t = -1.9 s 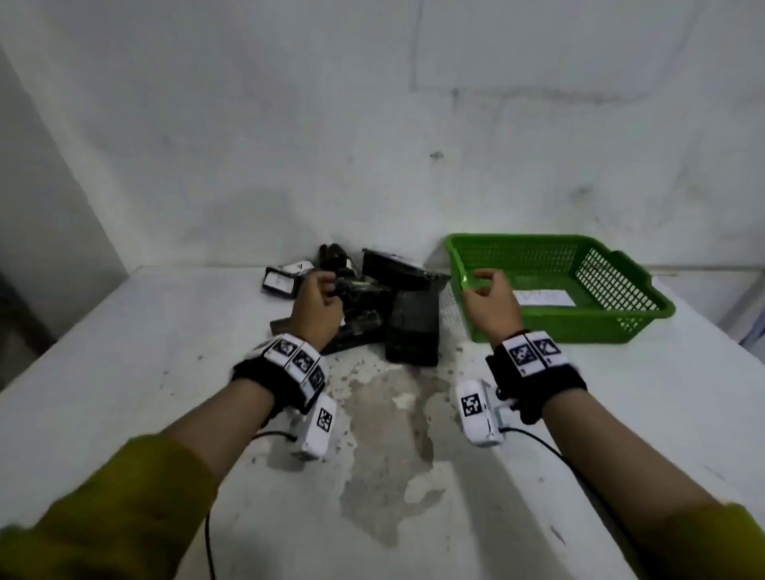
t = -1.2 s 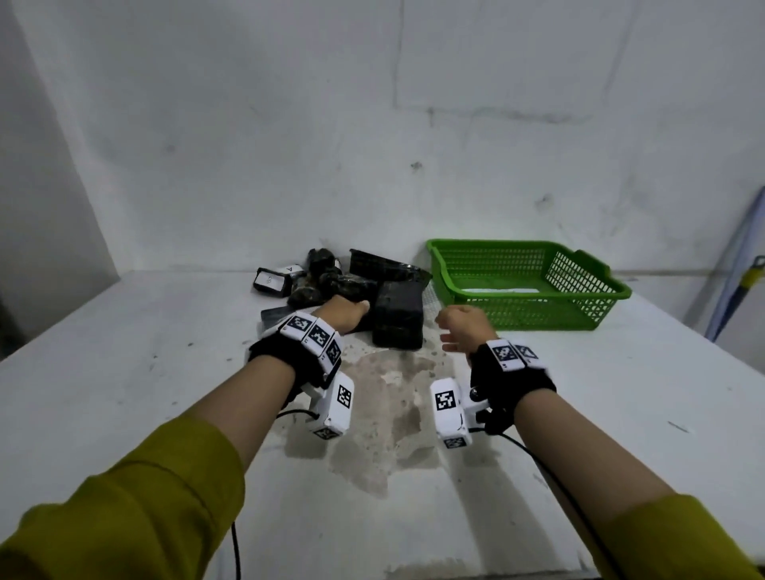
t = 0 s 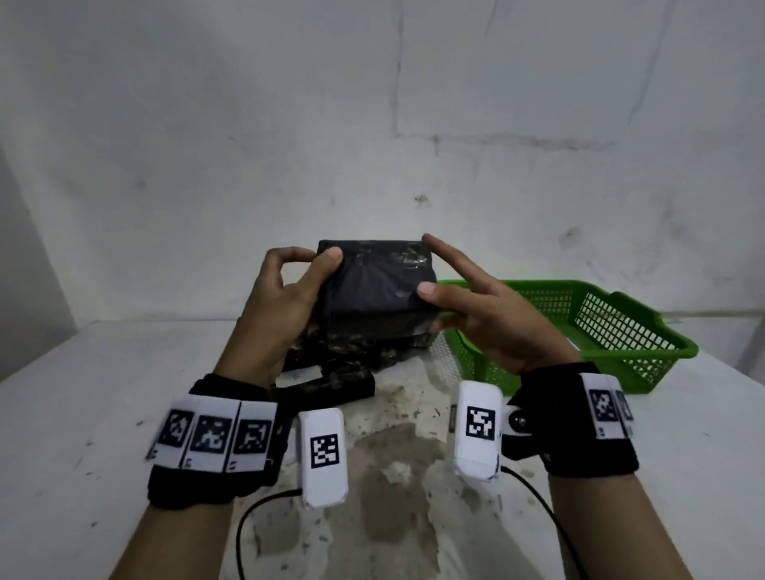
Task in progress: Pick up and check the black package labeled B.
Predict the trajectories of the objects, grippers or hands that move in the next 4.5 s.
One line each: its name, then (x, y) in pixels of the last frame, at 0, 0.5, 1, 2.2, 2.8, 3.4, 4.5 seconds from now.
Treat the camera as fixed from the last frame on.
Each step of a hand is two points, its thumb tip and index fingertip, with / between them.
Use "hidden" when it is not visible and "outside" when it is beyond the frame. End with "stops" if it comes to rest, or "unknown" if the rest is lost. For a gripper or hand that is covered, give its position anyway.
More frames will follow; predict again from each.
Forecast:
black box-shaped package with red B label: (375, 291) (395, 257) (409, 229) (388, 259) (378, 268) (379, 256) (388, 285)
left hand: (335, 245)/(324, 251) (374, 273)/(347, 228) (378, 237)/(363, 197) (378, 267)/(355, 201) (338, 221)/(346, 209) (346, 226)/(344, 218) (363, 233)/(360, 231)
right hand: (414, 296)/(416, 235) (439, 255)/(435, 204) (442, 253)/(461, 178) (410, 290)/(418, 206) (423, 253)/(409, 217) (414, 254)/(406, 210) (403, 269)/(397, 236)

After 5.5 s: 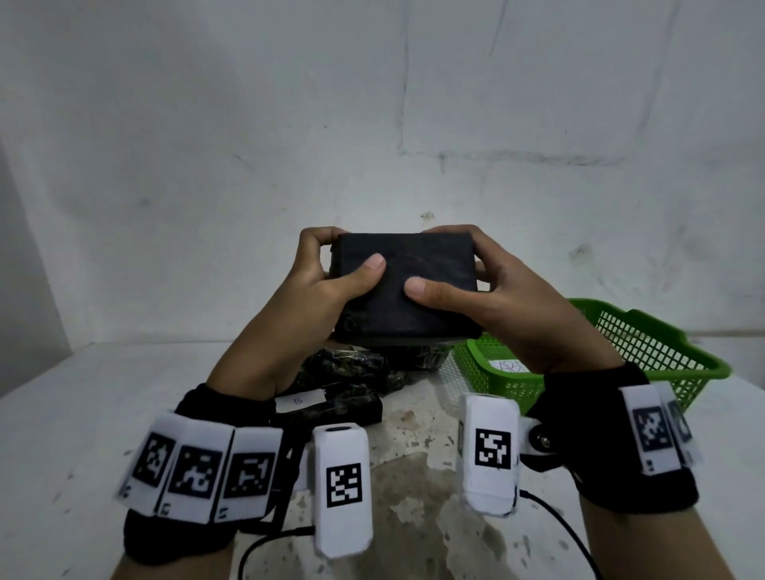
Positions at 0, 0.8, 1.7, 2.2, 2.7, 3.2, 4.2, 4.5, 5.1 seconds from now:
left hand: (381, 252)/(361, 233) (385, 257)/(359, 223) (385, 268)/(382, 228) (386, 252)/(378, 229) (411, 265)/(378, 230) (393, 252)/(385, 237) (388, 254)/(381, 244) (394, 265)/(379, 239) (404, 256)/(402, 279)
right hand: (418, 284)/(415, 245) (413, 252)/(421, 206) (423, 266)/(409, 243) (405, 281)/(412, 232) (429, 258)/(428, 190) (424, 290)/(431, 209) (435, 253)/(431, 206) (434, 260)/(421, 228) (429, 248)/(424, 243)

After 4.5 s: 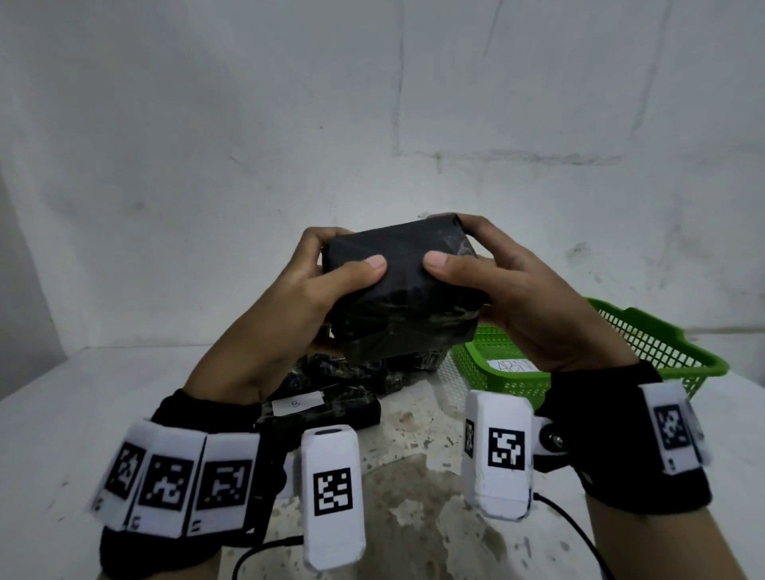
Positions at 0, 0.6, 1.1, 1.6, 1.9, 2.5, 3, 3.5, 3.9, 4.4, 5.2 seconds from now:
black box-shaped package with red B label: (402, 287) (411, 276) (390, 267) (402, 265) (409, 282) (402, 266) (409, 270) (415, 290) (405, 292) (407, 278) (407, 309)
left hand: (390, 265)/(376, 239) (401, 256)/(399, 279) (428, 310)/(351, 205) (384, 260)/(387, 231) (394, 281)/(379, 245) (391, 270)/(382, 224) (392, 287)/(383, 224) (413, 270)/(385, 230) (376, 245)/(374, 218) (397, 274)/(375, 224) (400, 265)/(400, 256)
right hand: (431, 260)/(418, 227) (425, 247)/(420, 243) (404, 283)/(421, 230) (423, 270)/(412, 218) (420, 284)/(408, 238) (409, 305)/(409, 224) (420, 306)/(414, 227) (423, 282)/(416, 241) (420, 285)/(412, 223) (431, 271)/(425, 196) (430, 280)/(407, 222)

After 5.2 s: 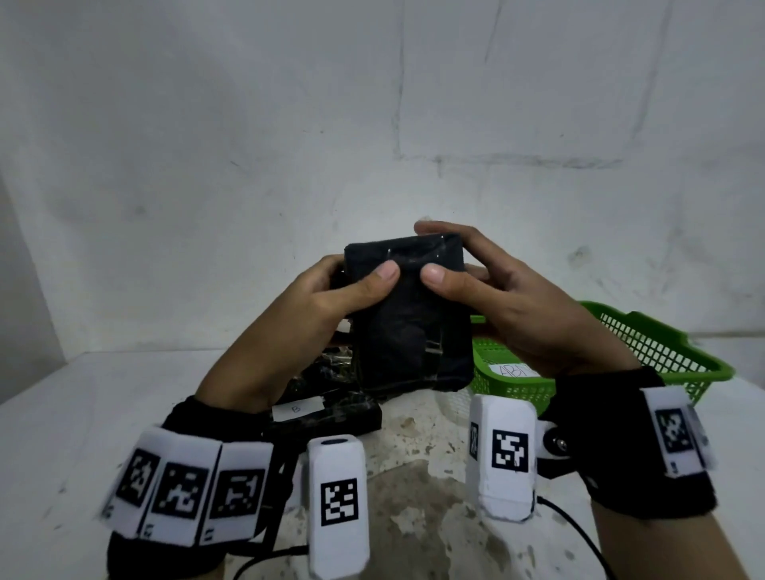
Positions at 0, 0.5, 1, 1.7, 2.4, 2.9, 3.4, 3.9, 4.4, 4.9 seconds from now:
black box-shaped package with red B label: (409, 313) (401, 290) (414, 280) (406, 287) (384, 309) (399, 290) (409, 299) (404, 300) (405, 291) (400, 294)
left hand: (402, 269)/(401, 260) (385, 267)/(383, 235) (411, 256)/(392, 243) (390, 270)/(381, 241) (369, 262)/(370, 236) (380, 267)/(381, 235) (398, 268)/(412, 271) (378, 252)/(401, 257) (386, 255)/(393, 243) (391, 254)/(392, 247)
right hand: (432, 284)/(408, 226) (428, 257)/(411, 211) (431, 291)/(422, 223) (420, 278)/(400, 247) (402, 280)/(385, 241) (427, 274)/(412, 215) (427, 275)/(415, 239) (405, 307)/(409, 215) (434, 265)/(411, 216) (418, 265)/(401, 237)

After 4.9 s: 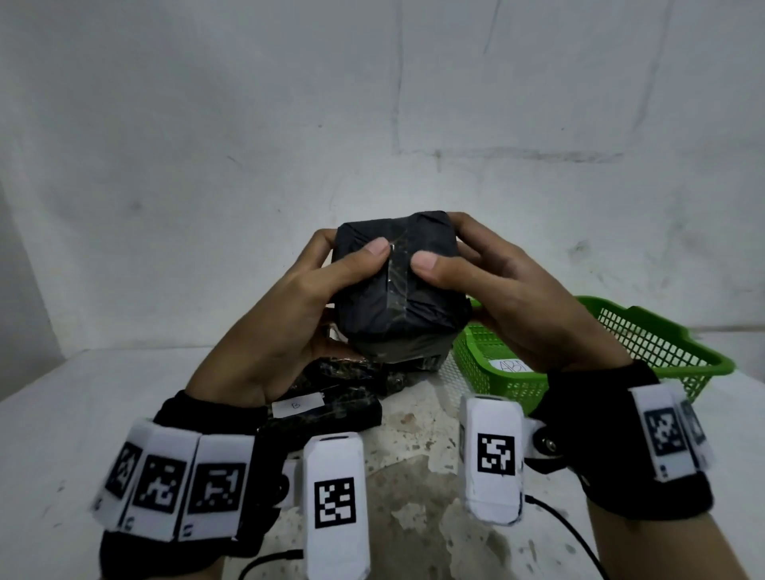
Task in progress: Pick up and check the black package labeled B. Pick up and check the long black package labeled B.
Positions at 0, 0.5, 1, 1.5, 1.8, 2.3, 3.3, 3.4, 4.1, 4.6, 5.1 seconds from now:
black box-shaped package with red B label: (400, 288) (403, 300) (402, 290) (502, 318) (550, 421) (562, 434) (546, 411) stops
long black package with blue B label: (306, 415) (306, 415) (306, 415) (306, 415) (306, 415) (306, 415) (297, 425) (296, 426) (296, 330) (335, 230) (385, 241)
left hand: (390, 248)/(392, 241) (378, 218)/(384, 237) (383, 263)/(377, 231) (511, 328)/(460, 235) (542, 423)/(519, 316) (547, 440)/(503, 362) unknown
right hand: (419, 259)/(400, 230) (414, 274)/(403, 235) (422, 273)/(413, 198) (505, 313)/(488, 254) (555, 439)/(528, 341) (580, 475)/(552, 368) (414, 421)/(415, 402) (404, 427)/(406, 410) (403, 355)/(387, 361) (458, 246)/(463, 182) (461, 254)/(484, 171)

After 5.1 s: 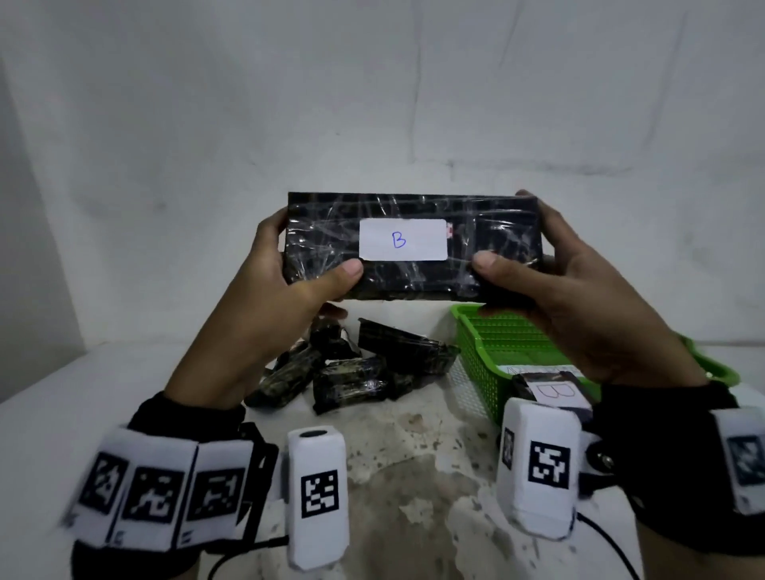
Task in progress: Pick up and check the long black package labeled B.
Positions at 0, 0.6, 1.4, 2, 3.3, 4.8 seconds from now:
long black package with blue B label: (412, 246) (402, 232) (431, 236) (423, 237) (416, 259) (428, 242)
left hand: (357, 265)/(322, 214) (372, 266)/(326, 230) (419, 271)/(382, 258) (351, 240)/(351, 252) (339, 212)/(329, 231) (403, 278)/(318, 178)
right hand: (478, 261)/(499, 183) (435, 284)/(458, 249) (445, 266)/(489, 225) (454, 248)/(480, 236) (477, 221)/(465, 249) (446, 284)/(480, 232)

